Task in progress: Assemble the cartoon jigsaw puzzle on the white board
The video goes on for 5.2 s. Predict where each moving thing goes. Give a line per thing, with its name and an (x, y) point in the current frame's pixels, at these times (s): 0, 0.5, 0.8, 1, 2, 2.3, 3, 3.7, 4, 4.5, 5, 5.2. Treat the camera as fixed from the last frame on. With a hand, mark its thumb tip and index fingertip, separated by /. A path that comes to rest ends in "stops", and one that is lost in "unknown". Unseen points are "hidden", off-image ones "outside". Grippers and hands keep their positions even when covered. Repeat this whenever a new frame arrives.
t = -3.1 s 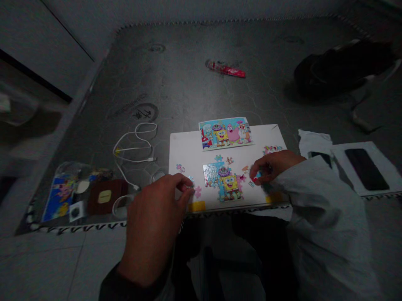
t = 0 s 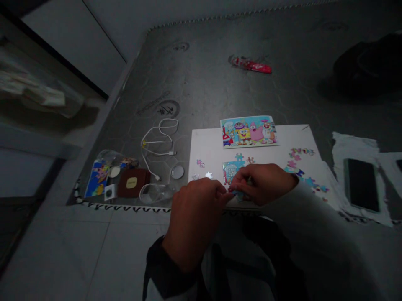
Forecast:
left hand: (227, 195)/(222, 197) (219, 193)/(212, 199) (226, 195)/(216, 199) (229, 195)/(218, 197) (228, 192)/(217, 194) (230, 191)/(218, 192) (225, 186)/(216, 189) (216, 185)/(209, 187) (217, 187)/(210, 188) (224, 187)/(217, 191) (221, 183)/(215, 187) (222, 182)/(216, 186)
right hand: (232, 185)/(233, 189) (228, 184)/(231, 188) (229, 184)/(234, 186) (231, 184)/(237, 186) (231, 181)/(239, 184) (233, 182)/(239, 182) (230, 181)/(238, 183) (231, 181)/(238, 182) (231, 179)/(239, 180) (234, 178)/(241, 178) (232, 178)/(237, 178) (231, 178)/(237, 178)

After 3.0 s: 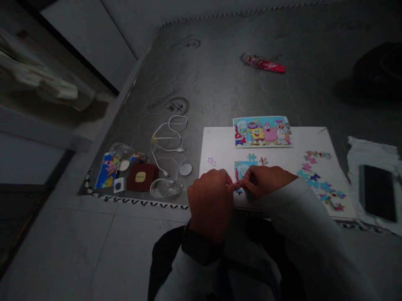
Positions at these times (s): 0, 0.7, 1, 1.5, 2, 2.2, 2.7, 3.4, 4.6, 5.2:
left hand: (236, 185)/(227, 187) (227, 184)/(220, 185) (229, 186)/(221, 186) (234, 187)/(228, 190) (232, 182)/(226, 185) (233, 181)/(227, 185) (227, 180)/(220, 182) (207, 193)/(207, 185) (209, 195)/(209, 191) (219, 194)/(212, 192)

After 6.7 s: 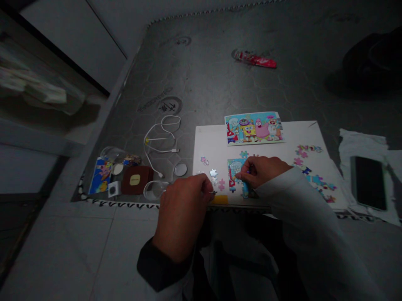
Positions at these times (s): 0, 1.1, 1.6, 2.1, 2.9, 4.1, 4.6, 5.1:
light blue multicolored jigsaw piece: (214, 193) (236, 183) (235, 180) (233, 179) (239, 187) stops
left hand: (207, 193)/(209, 193) (230, 184)/(229, 184) (228, 184)/(229, 184) (229, 180)/(230, 182) (230, 186)/(228, 187) stops
right hand: (238, 175)/(245, 176) (241, 181)/(245, 184) (241, 178)/(241, 180) (239, 179)/(241, 180) (243, 183)/(250, 185) (241, 182)/(248, 182) (241, 189)/(243, 182) (242, 183)/(242, 182)

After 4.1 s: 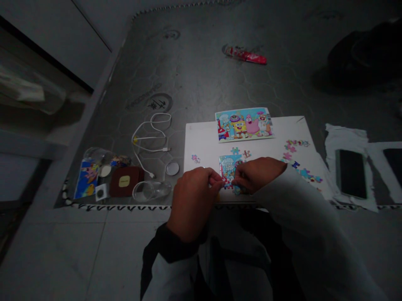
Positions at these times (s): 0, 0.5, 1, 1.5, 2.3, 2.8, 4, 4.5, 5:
right hand: (233, 178)/(240, 178) (233, 185)/(235, 178) (234, 180)/(234, 179) (235, 180)/(236, 177) (235, 180)/(237, 179) (233, 180)/(236, 178) (242, 177)/(250, 178) (251, 176)/(261, 176) (281, 171)/(292, 175)

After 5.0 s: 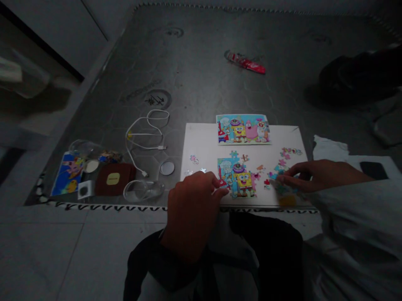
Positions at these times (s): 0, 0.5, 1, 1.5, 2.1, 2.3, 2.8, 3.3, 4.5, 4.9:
red and white jigsaw piece: (267, 182) (267, 182) (267, 183) (264, 188) (242, 194) (238, 191) (229, 188) stops
left hand: (222, 190)/(215, 190) (235, 196)/(228, 195) (223, 185)/(216, 188) (219, 182)/(210, 186) (232, 192)/(229, 191) (235, 191)/(232, 195) (226, 187)/(220, 195) (223, 190)/(215, 200) (225, 189)/(214, 197) (224, 188)/(215, 196)
right hand: (276, 177)/(285, 181) (275, 185)/(273, 178) (267, 187)/(265, 179) (264, 188)/(268, 186) (249, 190)/(251, 190) (241, 187)/(243, 192) (237, 188)/(242, 187) stops

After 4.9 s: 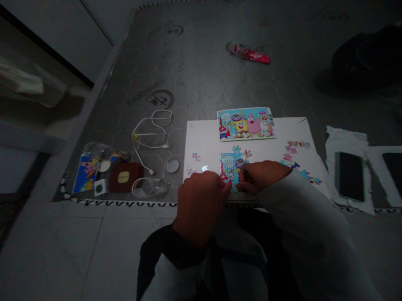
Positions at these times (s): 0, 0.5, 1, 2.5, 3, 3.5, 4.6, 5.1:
left hand: (226, 184)/(218, 192) (226, 188)/(216, 187) (220, 181)/(219, 192) (220, 190)/(226, 196) (220, 188)/(224, 197) (218, 184)/(218, 194) (217, 185)/(216, 194) (211, 178)/(204, 192)
right hand: (241, 183)/(244, 181) (240, 185)/(244, 181) (240, 183)/(245, 182) (238, 189)/(241, 182) (239, 191)/(241, 184) (238, 194)/(239, 181) (240, 192)/(239, 181) (257, 183)/(260, 176)

